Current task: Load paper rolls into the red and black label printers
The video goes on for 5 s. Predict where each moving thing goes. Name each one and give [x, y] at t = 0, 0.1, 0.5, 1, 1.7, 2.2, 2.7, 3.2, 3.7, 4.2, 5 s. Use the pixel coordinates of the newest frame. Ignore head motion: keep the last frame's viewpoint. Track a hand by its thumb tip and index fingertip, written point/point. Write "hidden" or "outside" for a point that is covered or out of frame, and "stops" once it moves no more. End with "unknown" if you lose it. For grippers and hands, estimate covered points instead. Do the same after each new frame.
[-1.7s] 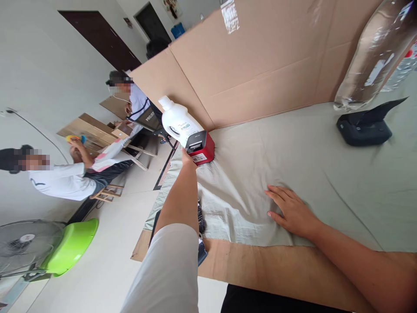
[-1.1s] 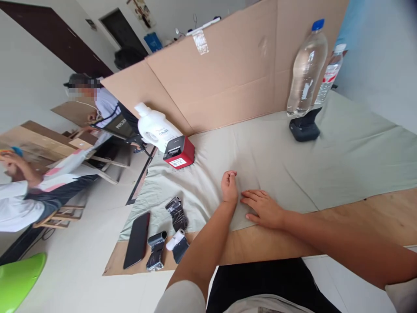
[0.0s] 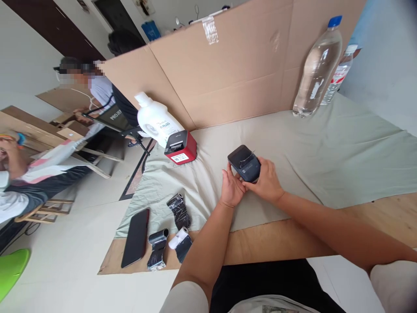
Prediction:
black label printer: [244, 163] [239, 166] [249, 170] [249, 171] [250, 172] [254, 180] [252, 184] stops
black paper roll with white core and creased tail: [179, 210] [179, 210] [179, 210] [179, 210] [179, 210] [179, 210] [179, 210] [179, 210] [179, 210] [179, 210] [248, 201]
black paper roll with long tail: hidden hidden hidden hidden hidden [255, 191] [255, 191] [255, 190] [242, 188] [213, 202] [165, 224]
left hand: [224, 166]/[232, 159] [223, 165]/[228, 159] [245, 172]/[233, 160] [236, 166]/[245, 170] [237, 166]/[244, 171] [238, 170]/[243, 184] [244, 179]/[249, 175] [251, 184]/[250, 182] [234, 181]/[234, 174] unknown
right hand: [245, 182]/[257, 156] [245, 185]/[250, 161] [252, 168]/[249, 161] [248, 176]/[256, 155] [250, 174]/[256, 156] [262, 161]/[266, 172] [256, 167]/[260, 177] [256, 167]/[258, 176] stops

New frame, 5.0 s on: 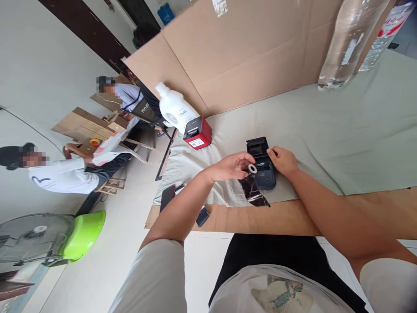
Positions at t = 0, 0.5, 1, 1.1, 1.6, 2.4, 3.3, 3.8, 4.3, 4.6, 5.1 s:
red label printer: [197, 133] [197, 133] [197, 133] [197, 133] [197, 133] [197, 133] [197, 133] [197, 133] [199, 132] [206, 132] [257, 153]
black label printer: [262, 165] [261, 167] [261, 168] [262, 172] [261, 172] [251, 163] [347, 99] stops
black paper roll with white core and creased tail: [253, 178] [260, 171] [261, 172] hidden hidden hidden hidden hidden hidden hidden hidden
left hand: [248, 176]/[253, 166] [264, 167]/[266, 161] [239, 156]/[238, 153] [237, 159]/[238, 156] [250, 167]/[247, 157] [239, 160]/[237, 155] [261, 174]/[264, 168] [256, 192]/[263, 186] [205, 130]/[184, 129] [209, 129]/[189, 127] [264, 159]/[238, 146]
right hand: [268, 150]/[269, 158] [268, 150]/[269, 158] [278, 139]/[265, 146] [276, 140]/[266, 151] [260, 160]/[265, 158] [254, 166]/[254, 159] [344, 108]/[362, 105] [267, 163]/[267, 154] [266, 163]/[266, 155] [266, 163]/[265, 155] [266, 164]/[274, 138]

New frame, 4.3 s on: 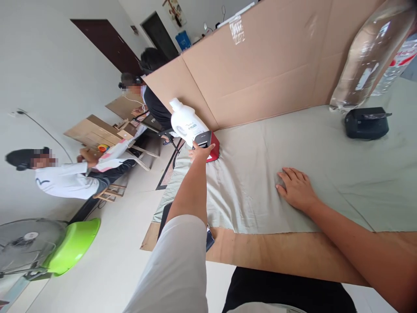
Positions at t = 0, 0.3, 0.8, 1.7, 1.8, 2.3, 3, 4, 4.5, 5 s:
red label printer: [208, 146] [216, 147] [271, 175] [272, 182] [273, 181] [273, 181] [276, 184] [273, 183] stops
black paper roll with dark core: [184, 246] [184, 246] [184, 246] [184, 246] [184, 246] [184, 246] [184, 246] [184, 246] [184, 246] [187, 235]
black paper roll with white core and short tail: hidden hidden hidden hidden hidden [276, 184] [275, 180] [201, 205] [202, 200] [202, 200]
left hand: [215, 145]/[193, 143] [219, 144]/[199, 141] [281, 182]/[252, 167] [254, 193]/[248, 178] [253, 193]/[247, 177] [253, 183]/[246, 170] [270, 182]/[276, 175] [201, 207]/[205, 197] [191, 225]/[195, 218] [187, 232]/[189, 222]
right hand: [279, 184]/[278, 175] [279, 184]/[277, 175] [282, 187]/[289, 159] [274, 209]/[278, 196] [274, 207]/[279, 196] [290, 205]/[287, 174] [293, 204]/[282, 173] [292, 202]/[280, 174] [290, 200]/[279, 176] [290, 200]/[279, 178]

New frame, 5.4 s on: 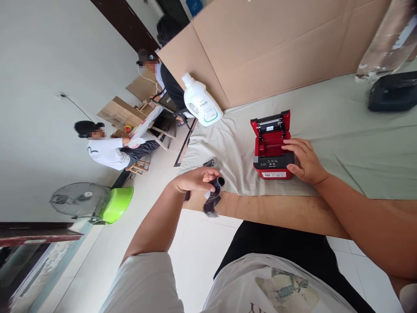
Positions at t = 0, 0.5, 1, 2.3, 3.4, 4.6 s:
black paper roll with dark core: [215, 191] [276, 152] [274, 154] hidden hidden hidden
left hand: [216, 191]/[221, 182] [273, 151]/[275, 144] [273, 152]/[274, 149] [262, 163]/[262, 153] [250, 156]/[250, 149] unknown
right hand: [287, 166]/[281, 148] [287, 169]/[285, 141] [281, 172]/[279, 147] [273, 172]/[276, 151] [289, 161]/[293, 135] [275, 162]/[273, 155]

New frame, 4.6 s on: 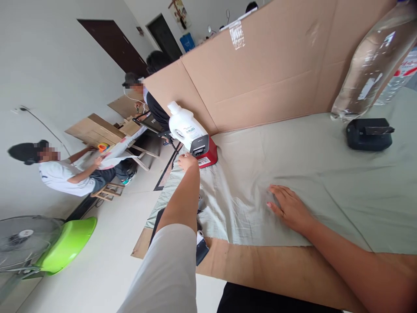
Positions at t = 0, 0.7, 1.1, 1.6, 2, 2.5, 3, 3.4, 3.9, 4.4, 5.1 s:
black label printer: [369, 135] [369, 135] [341, 141] [345, 136] [316, 148] [264, 197] [271, 198] [271, 198] [275, 202] [270, 207] [272, 206]
black paper roll with white core and creased tail: hidden hidden hidden hidden hidden hidden hidden hidden [278, 201] [278, 201] [274, 210]
right hand: [269, 201]/[266, 190] [331, 129]/[354, 120] [328, 149]/[342, 142] [308, 142]/[333, 128] [308, 159]/[312, 143] [281, 227]/[281, 228] [267, 198]/[279, 168] [269, 202]/[282, 168] [288, 179]/[285, 182] [276, 181]/[279, 192] [276, 181]/[279, 189]

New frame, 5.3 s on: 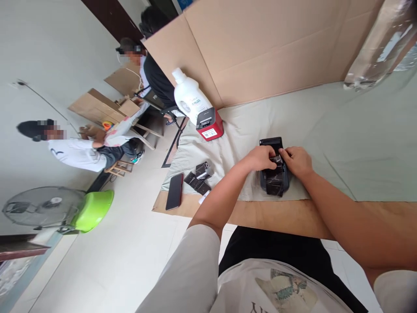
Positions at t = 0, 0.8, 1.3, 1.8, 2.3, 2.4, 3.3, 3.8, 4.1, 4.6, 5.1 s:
black paper roll with white core and creased tail: [275, 171] [190, 200] [197, 203] stops
black paper roll with white core and short tail: [204, 170] [204, 170] [204, 168] [228, 168] [253, 174] [266, 190] [276, 165] [274, 168] [277, 170] hidden hidden
left hand: [275, 166]/[274, 159] [191, 193]/[187, 188] [202, 170]/[204, 161] [224, 168]/[225, 157] [252, 185]/[259, 173] [260, 196]/[272, 188] [271, 167]/[275, 162] [274, 168]/[274, 163] [271, 160]/[272, 159] [265, 161]/[262, 157] [272, 169]/[266, 156]
right hand: [280, 149]/[282, 158] [279, 148]/[282, 159] [280, 149]/[282, 159] [280, 150]/[282, 159] [279, 149]/[281, 159] [279, 149]/[281, 159] [279, 149]/[280, 158] [280, 149]/[280, 158] [289, 141]/[278, 144] [277, 156]/[282, 162] [273, 166]/[273, 162]

